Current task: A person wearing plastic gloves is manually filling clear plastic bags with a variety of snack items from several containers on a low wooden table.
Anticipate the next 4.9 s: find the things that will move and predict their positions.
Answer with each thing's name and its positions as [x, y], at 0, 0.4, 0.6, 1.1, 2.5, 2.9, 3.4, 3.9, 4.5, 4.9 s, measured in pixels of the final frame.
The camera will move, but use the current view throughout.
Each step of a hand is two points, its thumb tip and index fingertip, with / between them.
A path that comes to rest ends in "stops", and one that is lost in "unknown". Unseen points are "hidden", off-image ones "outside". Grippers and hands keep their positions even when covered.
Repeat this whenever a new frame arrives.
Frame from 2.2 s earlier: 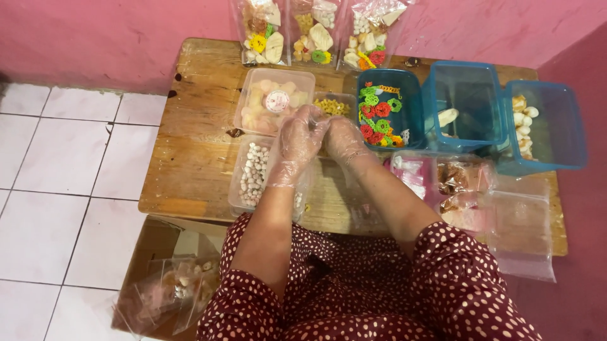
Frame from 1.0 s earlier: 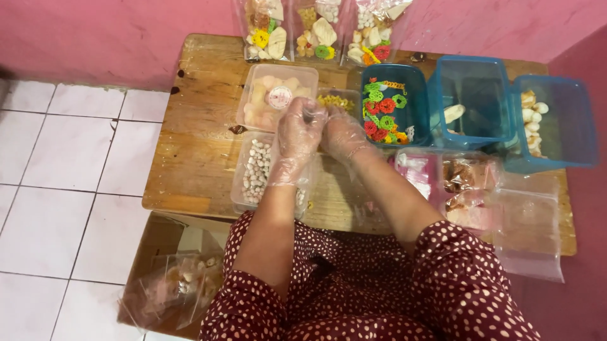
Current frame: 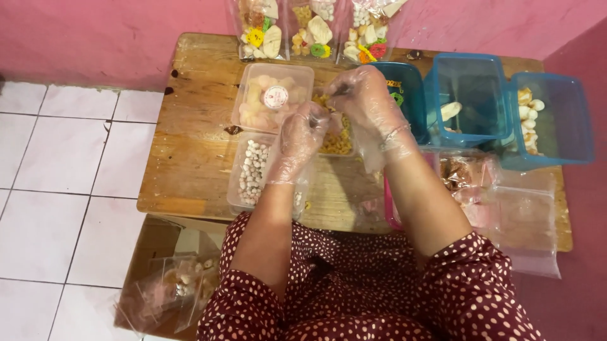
small clear plastic bag: [322, 124] [322, 123] [321, 121] [309, 113] [310, 118] [323, 124] [326, 124] [325, 120] [310, 108] [306, 109]
left hand: [323, 122]/[324, 115] [333, 124]/[329, 116] [332, 123]/[330, 113] [326, 111]/[311, 104] [324, 112]/[313, 108] [331, 122]/[323, 114] [337, 125]/[328, 114] [330, 123]/[327, 111] [329, 97]/[318, 94] [326, 94]/[309, 91]
right hand: [332, 105]/[327, 95] [328, 117]/[320, 111] [323, 117]/[316, 111] [320, 116]/[323, 122] [327, 119]/[323, 116] [344, 109]/[331, 99] [330, 120]/[317, 111] [327, 103]/[317, 95] [328, 124]/[329, 126] [317, 130]/[325, 122]

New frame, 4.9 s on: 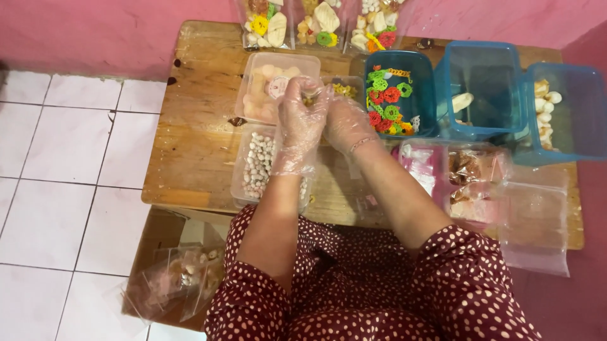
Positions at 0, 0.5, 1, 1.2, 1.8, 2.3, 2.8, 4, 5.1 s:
small clear plastic bag: [311, 100] [315, 101] [313, 106] [319, 112] [336, 115] [335, 113] [334, 115] [349, 122] [351, 129]
left hand: [332, 85]/[315, 82] [334, 91]/[319, 88] [328, 100]/[314, 98] [324, 108]/[316, 104] [344, 122]/[337, 108] [354, 118]/[341, 101] [340, 117]/[336, 103] [344, 121]/[349, 105] [352, 123]/[357, 107]
right hand: [322, 122]/[330, 114] [332, 126]/[336, 125] [335, 118]/[331, 112] [343, 100]/[336, 88] [343, 108]/[333, 96] [336, 111]/[323, 107] [336, 108]/[335, 108] [370, 108]/[360, 98] [373, 116]/[364, 105]

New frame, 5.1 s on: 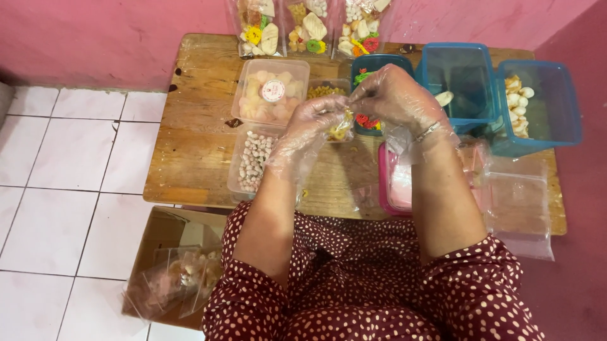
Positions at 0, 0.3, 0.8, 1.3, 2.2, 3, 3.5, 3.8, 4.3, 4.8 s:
small clear plastic bag: [340, 123] [336, 121] [335, 115] [311, 102] [305, 104] [310, 106] [319, 114] [325, 111] [326, 111] [329, 105]
left hand: [340, 118]/[344, 103] [338, 106]/[340, 97] [335, 110]/[337, 92] [322, 106]/[312, 93] [321, 97]/[310, 91] [325, 107]/[313, 101] [328, 113]/[319, 106] [333, 117]/[331, 105] [336, 115]/[334, 100] [337, 112]/[335, 86]
right hand: [360, 110]/[351, 100] [350, 111]/[345, 103] [342, 107]/[338, 99] [320, 81]/[315, 79] [317, 125]/[321, 124] [324, 113]/[328, 113] [335, 89]/[333, 79] [323, 97]/[321, 92] [325, 101]/[328, 98] [339, 94]/[338, 92]

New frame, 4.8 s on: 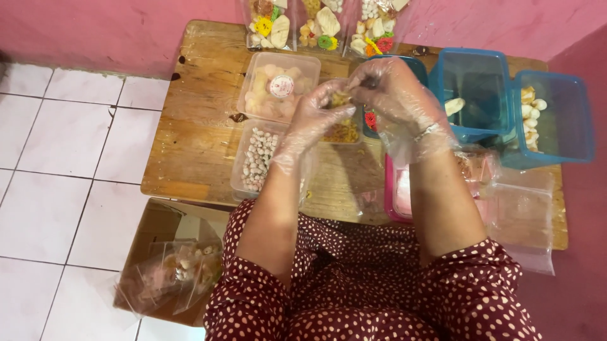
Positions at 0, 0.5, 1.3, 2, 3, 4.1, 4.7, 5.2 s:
left hand: [348, 114]/[349, 87] [339, 106]/[340, 84] [339, 86]/[332, 78] [339, 95]/[335, 88] [346, 104]/[344, 96] [344, 100]/[342, 97] [346, 102]/[347, 96] [348, 109]/[348, 96]
right hand: [354, 96]/[352, 94] [351, 93]/[349, 87] [356, 97]/[348, 94] [353, 103]/[353, 99] [358, 101]/[357, 99] [355, 105]/[355, 105] [363, 103]/[364, 103] [358, 107]/[356, 101]

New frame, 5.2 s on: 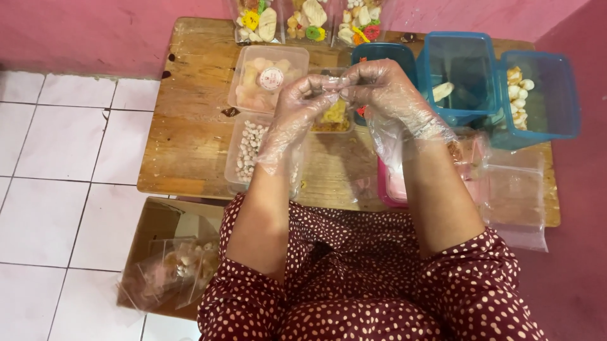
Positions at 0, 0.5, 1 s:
left hand: [335, 100]/[335, 86] [310, 80]/[324, 83] [326, 99]/[323, 86]
right hand: [345, 97]/[343, 90] [349, 92]/[345, 86] [356, 69]/[346, 73]

